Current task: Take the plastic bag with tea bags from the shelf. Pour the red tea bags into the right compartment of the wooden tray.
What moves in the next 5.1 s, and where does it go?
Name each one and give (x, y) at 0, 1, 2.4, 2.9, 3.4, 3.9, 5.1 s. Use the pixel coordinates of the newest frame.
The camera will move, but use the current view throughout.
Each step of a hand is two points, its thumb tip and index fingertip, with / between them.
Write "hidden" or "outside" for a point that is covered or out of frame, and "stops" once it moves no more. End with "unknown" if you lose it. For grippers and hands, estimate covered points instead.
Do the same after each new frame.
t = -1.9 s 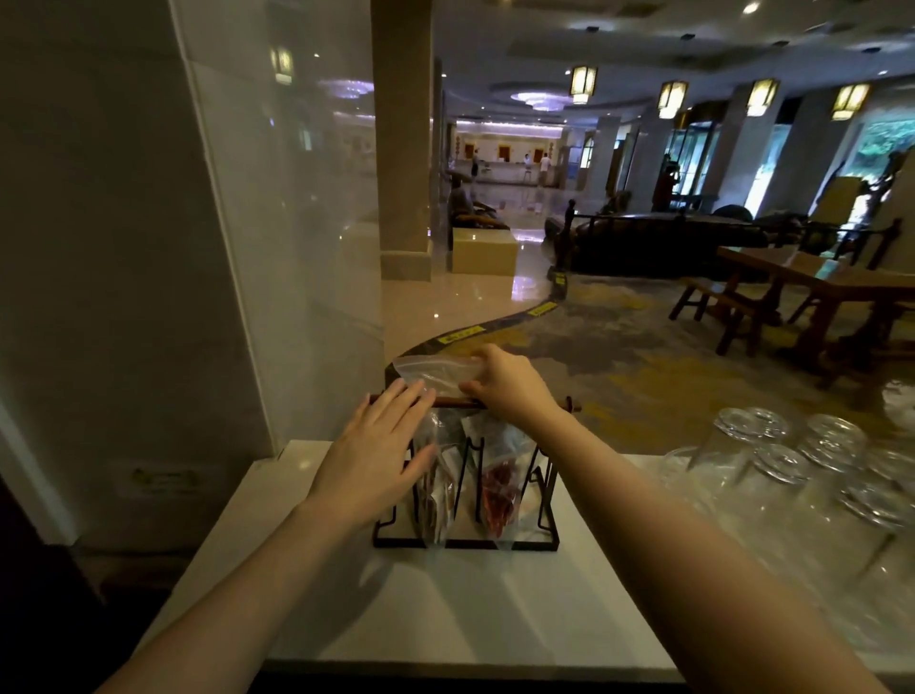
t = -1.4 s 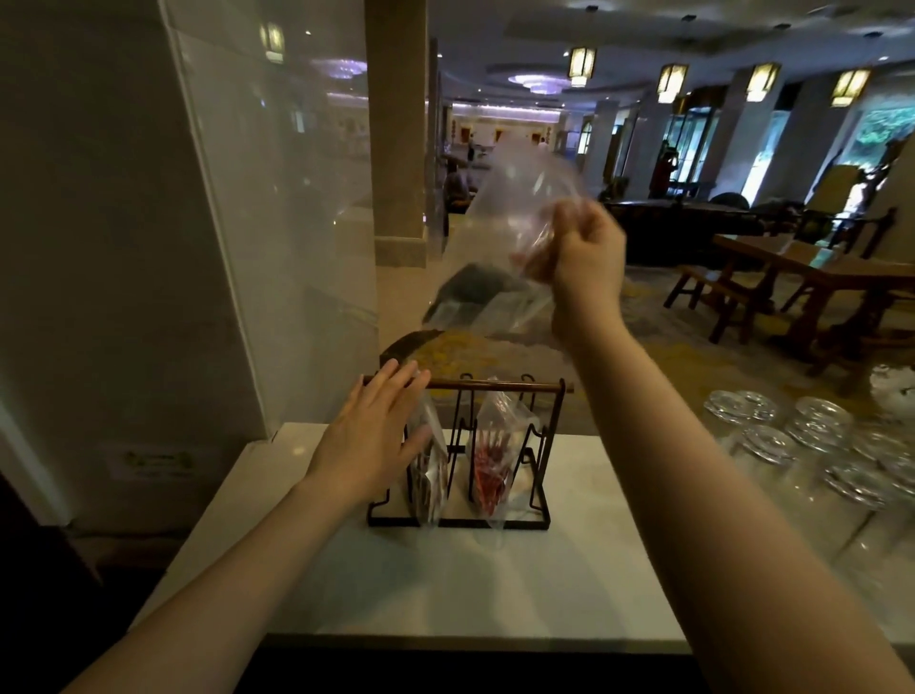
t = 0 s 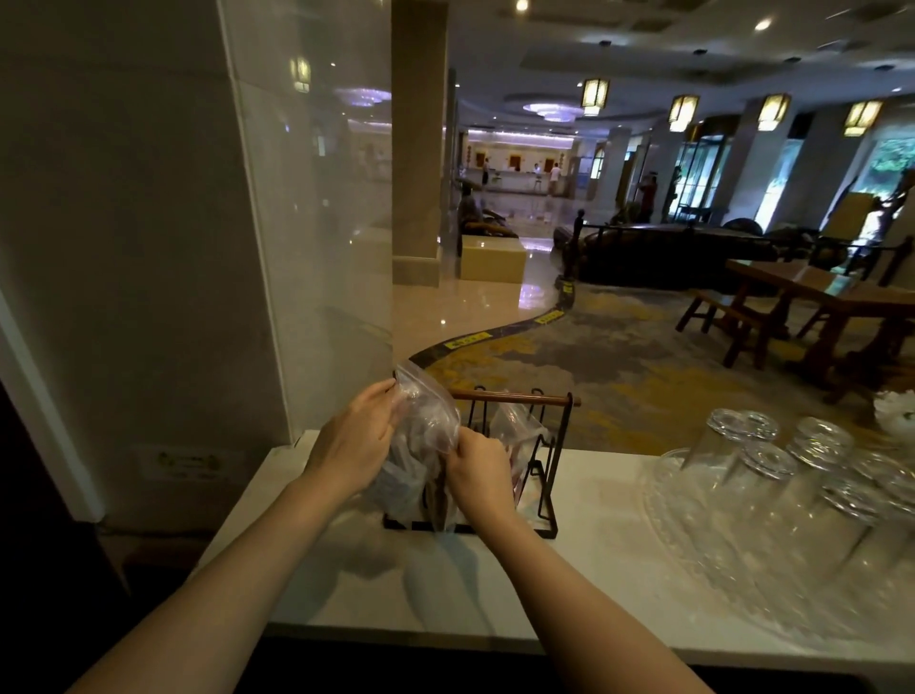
clear zip bag for white tea bags: (400, 458) (397, 576) (369, 471) (376, 601) outside outside outside
clear zip bag for brown tea bags: (440, 479) (455, 582) (438, 497) (428, 654) outside outside hidden
clear zip bag for red tea bags: (515, 441) (515, 441) (518, 493) outside outside outside outside
bunch of red tea bags: hidden hidden (513, 508) outside outside outside hidden
bunch of white tea bags: (395, 484) hidden hidden hidden hidden hidden outside
bunch of brown tea bags: hidden (451, 592) (438, 507) (427, 642) outside hidden hidden
left hand: (403, 398)/(410, 388) (422, 442)/(450, 447) (430, 436)/(447, 416) (422, 544)/(412, 524) outside outside outside
right hand: (450, 441)/(442, 460) (460, 478)/(450, 466) (526, 438)/(526, 446) (594, 632)/(589, 645) outside outside outside

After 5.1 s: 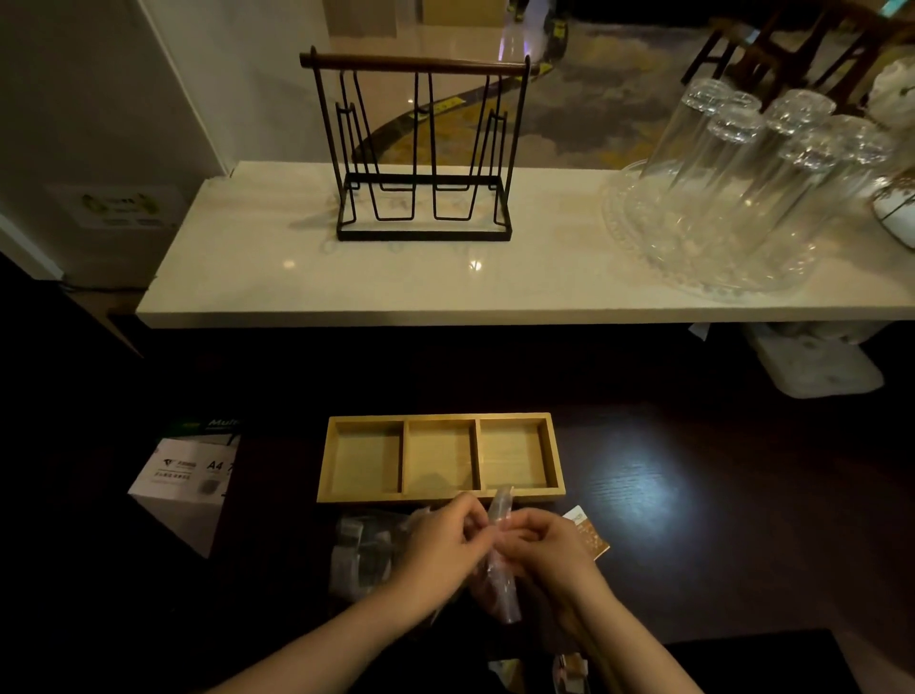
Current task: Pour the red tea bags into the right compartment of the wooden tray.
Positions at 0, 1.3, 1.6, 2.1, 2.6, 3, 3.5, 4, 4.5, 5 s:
clear zip bag for red tea bags: (499, 561) (509, 545) (500, 539) (491, 473) (424, 400) (434, 414) (466, 408) (489, 408) (507, 407) (521, 393)
bunch of red tea bags: hidden (506, 555) (499, 547) (488, 500) (402, 410) (433, 426) (466, 424) (494, 433) (517, 450) (516, 453)
left hand: (498, 526)/(496, 525) (471, 506)/(465, 523) (487, 494)/(481, 509) (427, 456)/(440, 472) (349, 375)/(383, 395) (375, 379)/(367, 412) (433, 364)/(410, 394) (476, 351)/(449, 377) (508, 354)/(480, 374) (513, 348)/(489, 366)
right hand: (495, 544)/(493, 535) (558, 507)/(558, 508) (508, 514)/(518, 498) (491, 434)/(494, 443) (512, 375)/(508, 332) (522, 399)/(519, 395) (534, 412)/(531, 405) (545, 415)/(544, 410) (560, 414)/(558, 410) (582, 413)/(580, 412)

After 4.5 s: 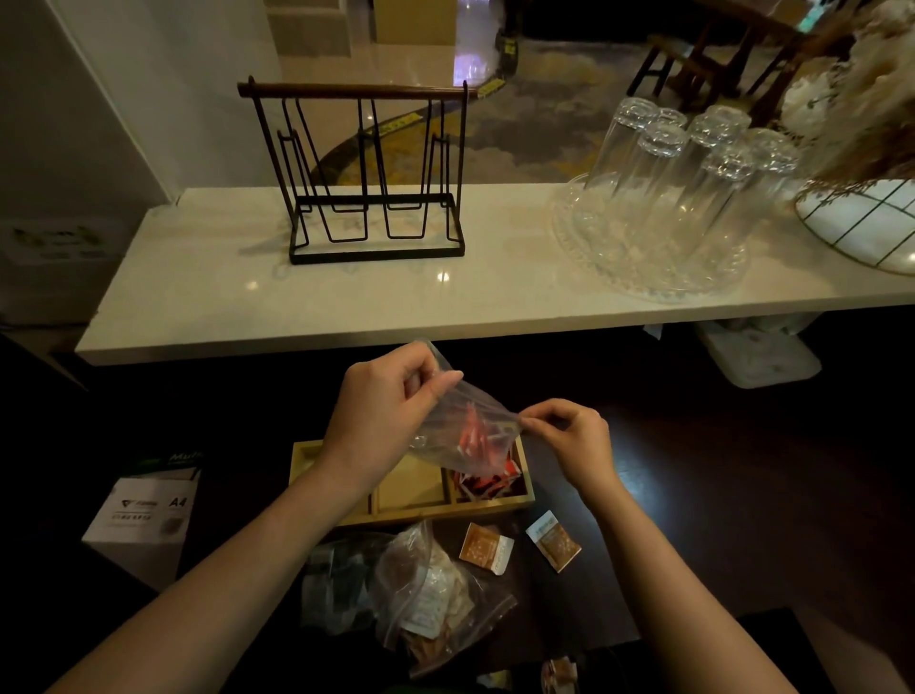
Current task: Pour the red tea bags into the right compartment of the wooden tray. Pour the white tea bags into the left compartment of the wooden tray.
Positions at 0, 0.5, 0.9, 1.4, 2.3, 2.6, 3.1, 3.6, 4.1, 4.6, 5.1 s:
clear zip bag for white tea bags: (337, 581) (337, 581) (337, 581) (337, 581) (318, 584) (298, 580) (321, 576) (328, 575) (332, 571) (278, 583) (276, 568)
clear zip bag for red tea bags: (460, 422) (472, 407) (497, 427) (562, 437) (557, 449) stops
bunch of white tea bags: (337, 588) (337, 588) (337, 588) hidden hidden hidden hidden hidden hidden hidden (309, 577)
left hand: (458, 371)/(431, 392) (463, 364)/(441, 383) (412, 397)/(408, 403) (417, 564)/(411, 570) (338, 551)/(335, 563) (322, 536)/(326, 558) (337, 532)/(344, 550) (346, 535)/(344, 543) (320, 553)/(308, 557) (287, 531)/(280, 534) (232, 513)/(223, 509)
right hand: (521, 423)/(518, 419) (541, 420)/(539, 420) (572, 422)/(567, 418) (569, 476)/(565, 475) (334, 561)/(333, 552) (318, 544)/(318, 528) (349, 529)/(339, 524) (352, 538)/(348, 537) (373, 507)/(370, 510) (295, 571)/(279, 509) (280, 525)/(273, 509)

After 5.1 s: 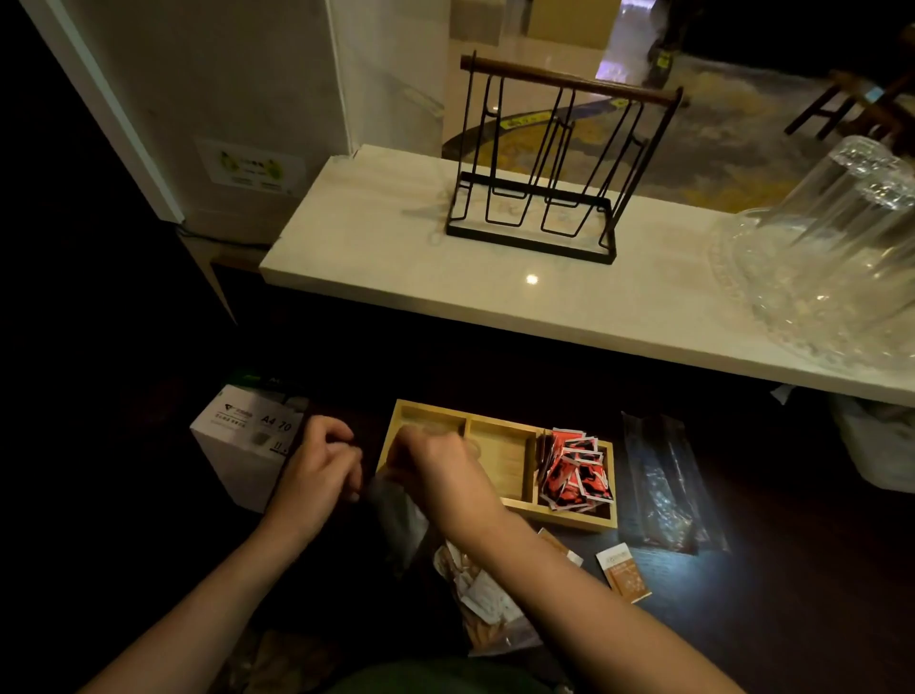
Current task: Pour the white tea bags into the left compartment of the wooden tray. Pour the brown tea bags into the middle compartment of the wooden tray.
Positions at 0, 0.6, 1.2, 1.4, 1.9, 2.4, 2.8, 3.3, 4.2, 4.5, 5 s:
clear zip bag for white tea bags: (403, 508) (371, 406) (367, 387) (378, 383) (414, 378) (669, 453) (676, 471) (709, 476) stops
clear zip bag for brown tea bags: (486, 601) (486, 601) (486, 601) (486, 601) (486, 601) (527, 607) (502, 569) (518, 560) (513, 543) (518, 542) (517, 530)
bunch of white tea bags: (400, 525) (339, 416) (406, 415) (425, 443) (449, 448) stops
bunch of brown tea bags: (482, 597) (482, 597) (482, 597) (482, 597) (482, 597) (514, 604) (488, 550) hidden hidden hidden hidden
left hand: (358, 446)/(354, 440) (298, 395)/(315, 407) (322, 340)/(308, 368) (351, 337)/(329, 364) (381, 326)/(362, 348) (548, 573)/(530, 560) (530, 629)/(537, 587) (517, 535)/(515, 546) (521, 506)/(515, 517) (527, 498)/(520, 514) (503, 492)/(497, 505)
right hand: (395, 470)/(393, 454) (453, 373)/(445, 353) (437, 407)/(437, 401) (443, 412)/(442, 408) (485, 407)/(483, 405) (690, 460)/(691, 446) (673, 492)/(700, 491) (506, 562)/(522, 558) (519, 515)/(514, 504) (518, 508)/(518, 494) (556, 505)/(545, 503)

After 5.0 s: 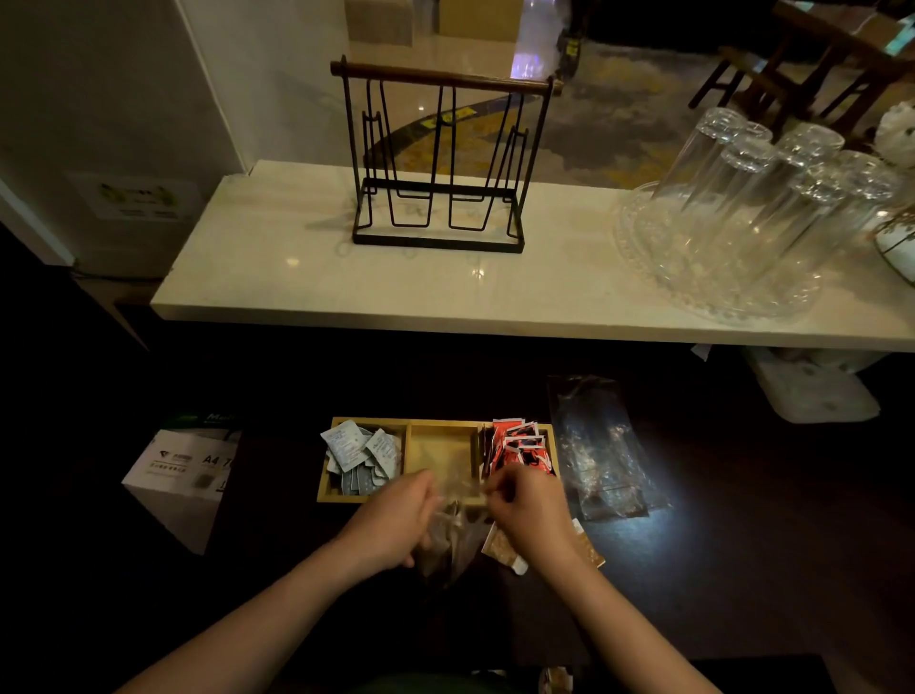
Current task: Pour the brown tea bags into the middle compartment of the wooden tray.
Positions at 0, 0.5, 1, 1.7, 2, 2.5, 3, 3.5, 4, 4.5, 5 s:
clear zip bag for brown tea bags: (455, 529) (436, 532) (399, 513) (355, 413) (368, 403) (404, 415) (412, 392) (433, 385) (634, 417) (617, 442) (631, 445)
bunch of brown tea bags: hidden hidden (396, 517) (343, 414) (382, 418) (427, 437) (437, 460) (443, 456) stops
brown and white packet: (588, 545) (588, 545) (588, 545) (588, 545) (588, 545) (588, 545) (588, 545) (588, 545) (588, 545) (588, 545) (574, 532)
left hand: (440, 494)/(434, 508) (432, 491)/(423, 508) (357, 466)/(403, 500) (281, 363)/(288, 390) (321, 347)/(305, 382) (386, 347)/(359, 377) (397, 333)/(368, 360) (381, 336)/(371, 352) (368, 433)/(368, 436) (383, 442)/(372, 458) (425, 435)/(424, 434)
right hand: (496, 496)/(484, 496) (416, 548)/(419, 471) (388, 451)/(405, 447) (435, 396)/(433, 396) (443, 412)/(443, 409) (458, 425)/(461, 424) (469, 418)/(473, 419) (523, 397)/(523, 394) (694, 433)/(694, 414) (654, 473)/(661, 465) (562, 546)/(582, 539)

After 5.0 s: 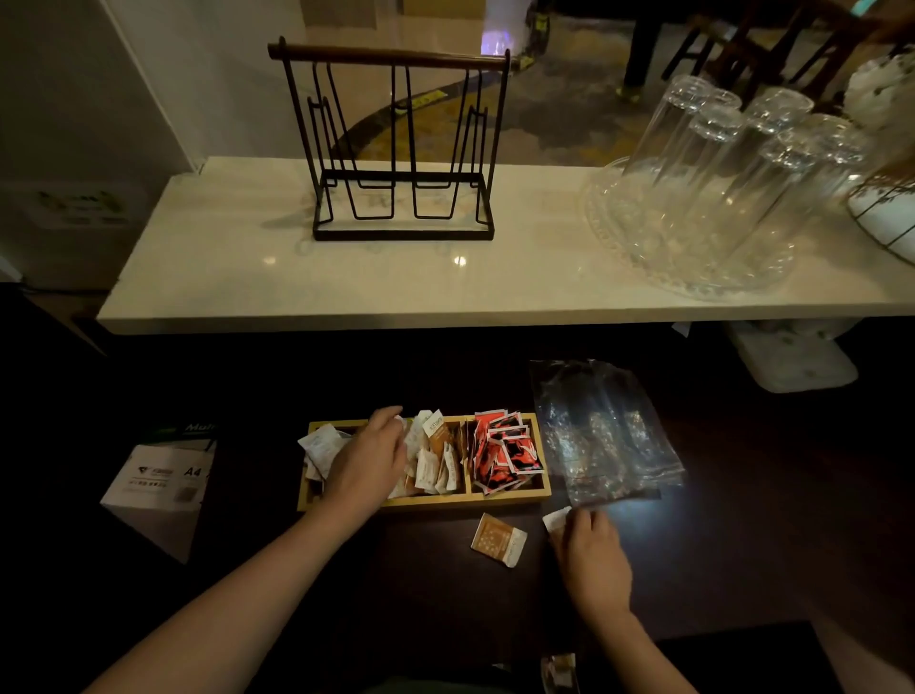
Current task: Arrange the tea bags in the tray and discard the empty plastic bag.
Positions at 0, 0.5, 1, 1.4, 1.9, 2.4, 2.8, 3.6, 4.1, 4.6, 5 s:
clear zip bag for white tea bags: (583, 434) (583, 434) (583, 434) (583, 434) (583, 434) (583, 434) (583, 434) (568, 432) (586, 425) (481, 406) (415, 416)
clear zip bag for brown tea bags: (618, 429) (618, 429) (618, 429) (618, 429) (618, 429) (618, 429) (618, 429) (578, 432) (596, 425) (491, 410) (436, 417)
clear zip bag for red tea bags: (593, 441) (593, 441) (593, 441) (593, 441) (593, 441) (593, 441) (593, 441) (573, 440) (592, 432) (485, 416) (425, 424)
brown and white packet: (499, 539) (499, 539) (468, 537) hidden hidden hidden hidden hidden hidden hidden hidden
brown and white packet: (559, 525) (509, 531) (472, 522) hidden hidden hidden hidden hidden hidden hidden hidden
left hand: (404, 436)/(403, 434) (429, 463)/(418, 440) (321, 464)/(328, 433) (339, 482)/(342, 449) (389, 465)/(387, 415) (445, 484)/(436, 453) (441, 464)/(433, 424) (413, 486)/(393, 435) (419, 477)/(397, 429) (470, 384)/(480, 386) (416, 407)/(396, 393)
right hand: (551, 536)/(572, 526) (508, 532)/(519, 528) (462, 524)/(469, 493) (432, 445)/(438, 411) (436, 414)/(440, 392) (471, 445)/(469, 425) (524, 412)/(528, 395) (560, 409)/(599, 418) (590, 430)/(598, 426) (490, 401)/(522, 367) (470, 399)/(481, 369)

